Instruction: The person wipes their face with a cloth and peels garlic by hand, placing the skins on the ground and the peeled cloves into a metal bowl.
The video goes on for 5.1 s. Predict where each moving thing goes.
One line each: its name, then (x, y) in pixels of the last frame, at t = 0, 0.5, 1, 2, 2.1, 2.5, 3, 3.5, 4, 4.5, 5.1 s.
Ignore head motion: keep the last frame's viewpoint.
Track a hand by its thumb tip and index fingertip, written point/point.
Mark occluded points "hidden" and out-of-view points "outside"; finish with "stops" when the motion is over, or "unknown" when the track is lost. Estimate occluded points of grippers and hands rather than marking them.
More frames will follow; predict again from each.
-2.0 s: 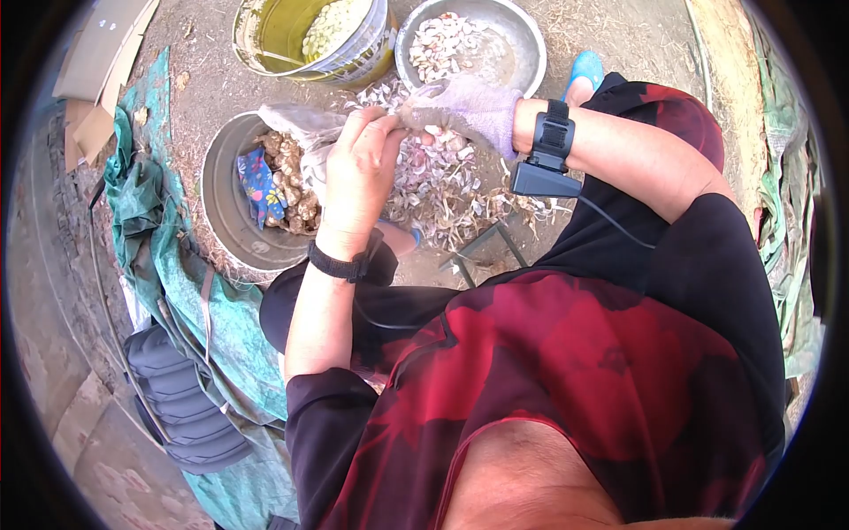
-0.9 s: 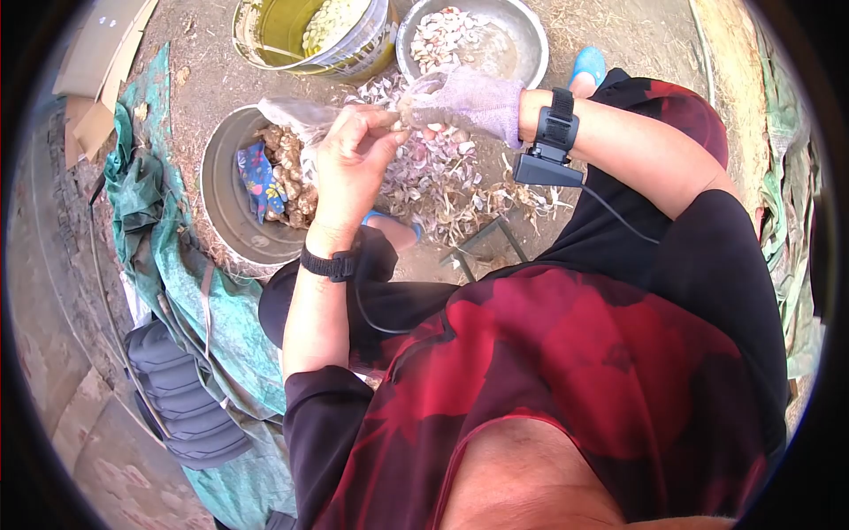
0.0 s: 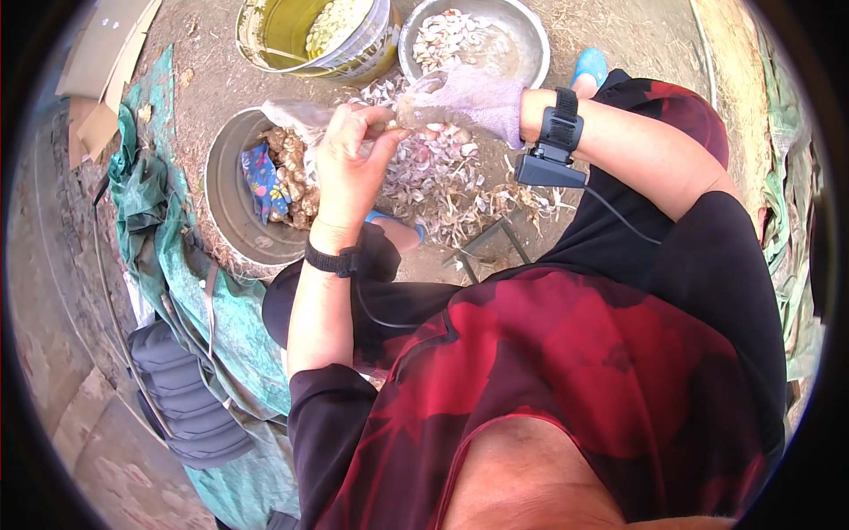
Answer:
handful of unpeeled garlic cloves: (447, 131) (443, 125) (444, 127) (440, 116) (443, 117) (442, 124) (442, 127) (439, 127) (439, 130) (435, 130) (442, 127)
small garlic clove: (394, 125) (371, 118) (382, 117) (361, 107) (367, 109) (385, 112) (395, 111) (386, 108) hidden hidden hidden
garlic clove: hidden hidden hidden hidden hidden hidden hidden hidden (422, 118) (404, 120) (392, 108)
left hand: (399, 134)/(390, 119) (366, 127)/(358, 107) (380, 123)/(368, 108) (344, 113)/(359, 98) (352, 113)/(362, 98) (374, 120)/(376, 107) (383, 121)/(386, 104) (372, 110)/(387, 100) (407, 128)/(408, 122) (392, 127)/(408, 121) (390, 118)/(395, 108)
right hand: (411, 112)/(411, 124) (411, 105)/(411, 116) (410, 102)/(412, 120) (416, 103)/(405, 96) (424, 106)/(408, 101) (408, 101)/(406, 114) (412, 101)/(408, 114) (408, 105)/(396, 112) (410, 102)/(393, 116) (413, 108)/(393, 123) (411, 101)/(408, 117)

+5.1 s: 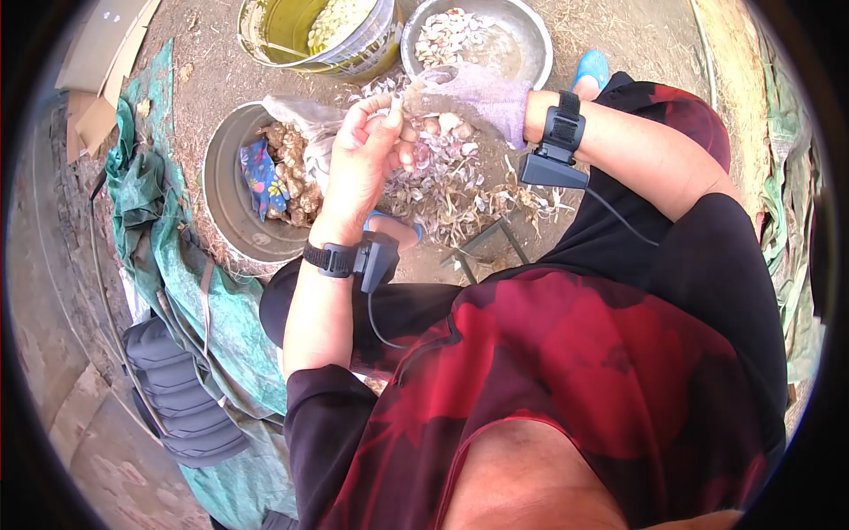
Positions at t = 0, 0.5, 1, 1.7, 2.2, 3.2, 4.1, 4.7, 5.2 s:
garlic clove: (397, 105) (391, 111) (403, 114) (380, 106) (396, 117) (395, 126) (396, 128) (376, 122) (386, 114)
left hand: (395, 114)/(400, 104) (373, 113)/(388, 113) (390, 113)/(400, 112) (377, 115)/(383, 110) (400, 129)/(390, 113) (399, 134)/(398, 121) (398, 138)/(395, 117) (375, 124)/(372, 116) (383, 119)/(384, 111)
right hand: (417, 98)/(413, 114) (416, 105)/(409, 117) (419, 113)/(419, 121) (413, 110)/(412, 118) (416, 107)/(412, 118) (411, 117)/(407, 112) (413, 124)/(414, 127) (418, 110)/(417, 126) (422, 104)/(412, 121)

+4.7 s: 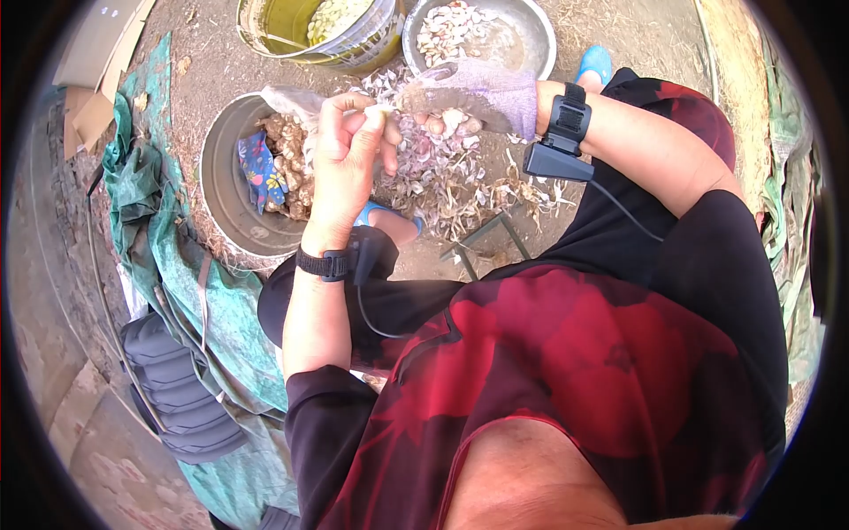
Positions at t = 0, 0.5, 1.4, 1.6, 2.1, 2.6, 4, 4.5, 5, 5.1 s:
handful of unpeeled garlic cloves: (450, 122) (450, 118) (460, 135) (458, 117) (448, 114) (451, 114) (454, 118) (465, 77) (465, 83) (465, 85)
garlic clove: (379, 111) (389, 103) (367, 94) (379, 95) (390, 96) (392, 94) (318, 30) (384, 19) (404, 51) (411, 58)
left hand: (378, 113)/(375, 106) (387, 108)/(388, 101) (357, 100)/(370, 90) (374, 99)/(383, 89) (386, 115)/(384, 95) (388, 105)/(387, 91) (316, 40)/(321, 26) (382, 28)/(381, 18) (389, 71)/(397, 49) (392, 79)/(402, 55)
right hand: (422, 99)/(421, 116) (427, 94)/(416, 111) (431, 124)/(417, 134) (428, 99)/(428, 114) (418, 86)/(413, 107) (423, 90)/(428, 109) (419, 85)/(415, 110) (449, 45)/(422, 55) (441, 51)/(418, 62) (437, 62)/(417, 75)

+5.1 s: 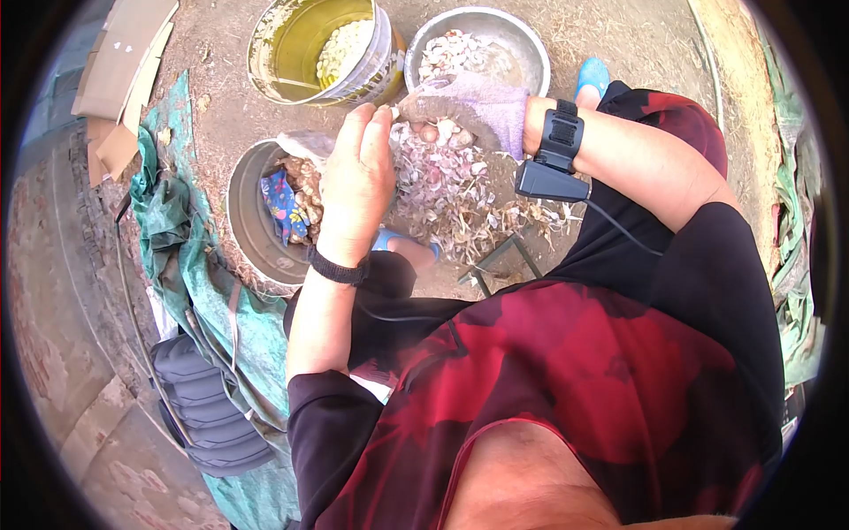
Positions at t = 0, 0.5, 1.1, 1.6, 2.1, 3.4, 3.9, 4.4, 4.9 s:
handful of unpeeled garlic cloves: (444, 131) (445, 138) (444, 150) (444, 160) (440, 148) (433, 155) (435, 151) (434, 154) (446, 155)
garlic clove: (394, 113) (320, 55) hidden hidden hidden hidden hidden hidden hidden
garlic clove: hidden hidden hidden (390, 134) (388, 140) hidden (378, 140) (388, 147) (367, 146)
left hand: (380, 132)/(385, 112) (318, 63)/(320, 53) (421, 129)/(421, 126) (372, 139)/(373, 129) (385, 150)/(386, 135) (395, 158)/(397, 134) (382, 149)/(377, 133) (395, 160)/(384, 149) (361, 150)/(356, 131)
right hand: (416, 114)/(402, 126) (414, 104)/(416, 124) (407, 148)/(395, 138) (404, 144)/(396, 154) (402, 138)/(398, 142) (409, 129)/(409, 140) (409, 130)/(409, 145) (405, 142)/(403, 146) (415, 141)/(408, 144)

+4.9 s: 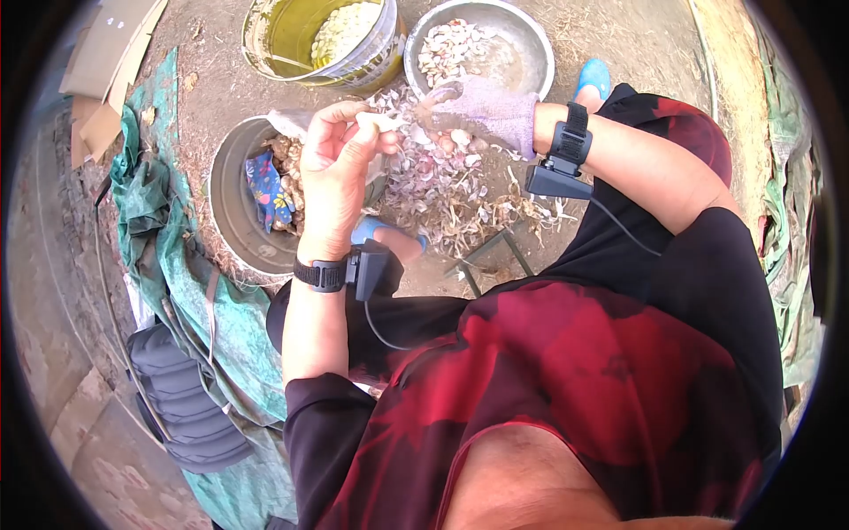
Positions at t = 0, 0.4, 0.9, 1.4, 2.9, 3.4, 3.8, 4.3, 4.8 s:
handful of unpeeled garlic cloves: (456, 140) (452, 142) (445, 157) (446, 160) (446, 146) (435, 147) (447, 144) (447, 144) (451, 164)
garlic clove: (377, 122) (394, 124) (388, 120) hidden hidden (393, 164) (383, 164) (373, 179) (359, 204)
pointed garlic clove: hidden hidden hidden (426, 150) (390, 126) (393, 123) (388, 116) (391, 112) (371, 156)
left hand: (371, 126)/(365, 105) (393, 131)/(383, 116) (378, 127)/(393, 120) (427, 156)/(422, 140) (372, 132)/(385, 133) (384, 130)/(395, 133) (383, 127)/(382, 101) (388, 128)/(390, 100) (337, 161)/(371, 132)
right hand: (426, 122)/(416, 127) (431, 111)/(415, 130) (412, 144)/(404, 147) (414, 129)/(412, 151) (415, 129)/(407, 130) (412, 126)/(411, 126) (415, 119)/(422, 136) (428, 111)/(415, 134) (417, 146)/(424, 162)

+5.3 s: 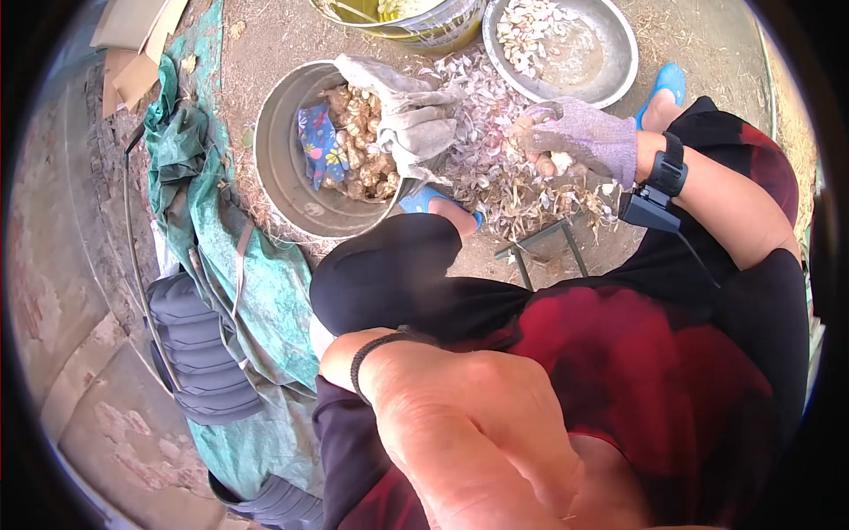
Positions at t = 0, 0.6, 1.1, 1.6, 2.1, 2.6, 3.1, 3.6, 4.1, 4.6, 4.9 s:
handful of unpeeled garlic cloves: (553, 163) (558, 165) (558, 165) (559, 165) (565, 137) (578, 138) (568, 138) (570, 124) (558, 142) (567, 131) (568, 134)
pointed garlic clove: (557, 285) (556, 510) (557, 507) (521, 226) (475, 99) (507, 109) (515, 107) (496, 95) (514, 119) (487, 96) (502, 102)
left hand: outside (467, 506)/(508, 498) outside outside (488, 121)/(471, 95) (509, 130)/(495, 103) (507, 125)/(513, 106) (492, 105)/(491, 101) (511, 132)/(509, 115) (474, 100)/(471, 85) (498, 111)/(494, 99)
right hand: (523, 138)/(532, 158) (531, 145)/(526, 153) (528, 134)/(529, 157) (526, 142)/(523, 159) (538, 115)/(527, 133) (556, 106)/(532, 119) (541, 107)/(528, 125) (542, 97)/(524, 100) (542, 117)/(522, 117) (540, 105)/(526, 123) (542, 100)/(523, 115)

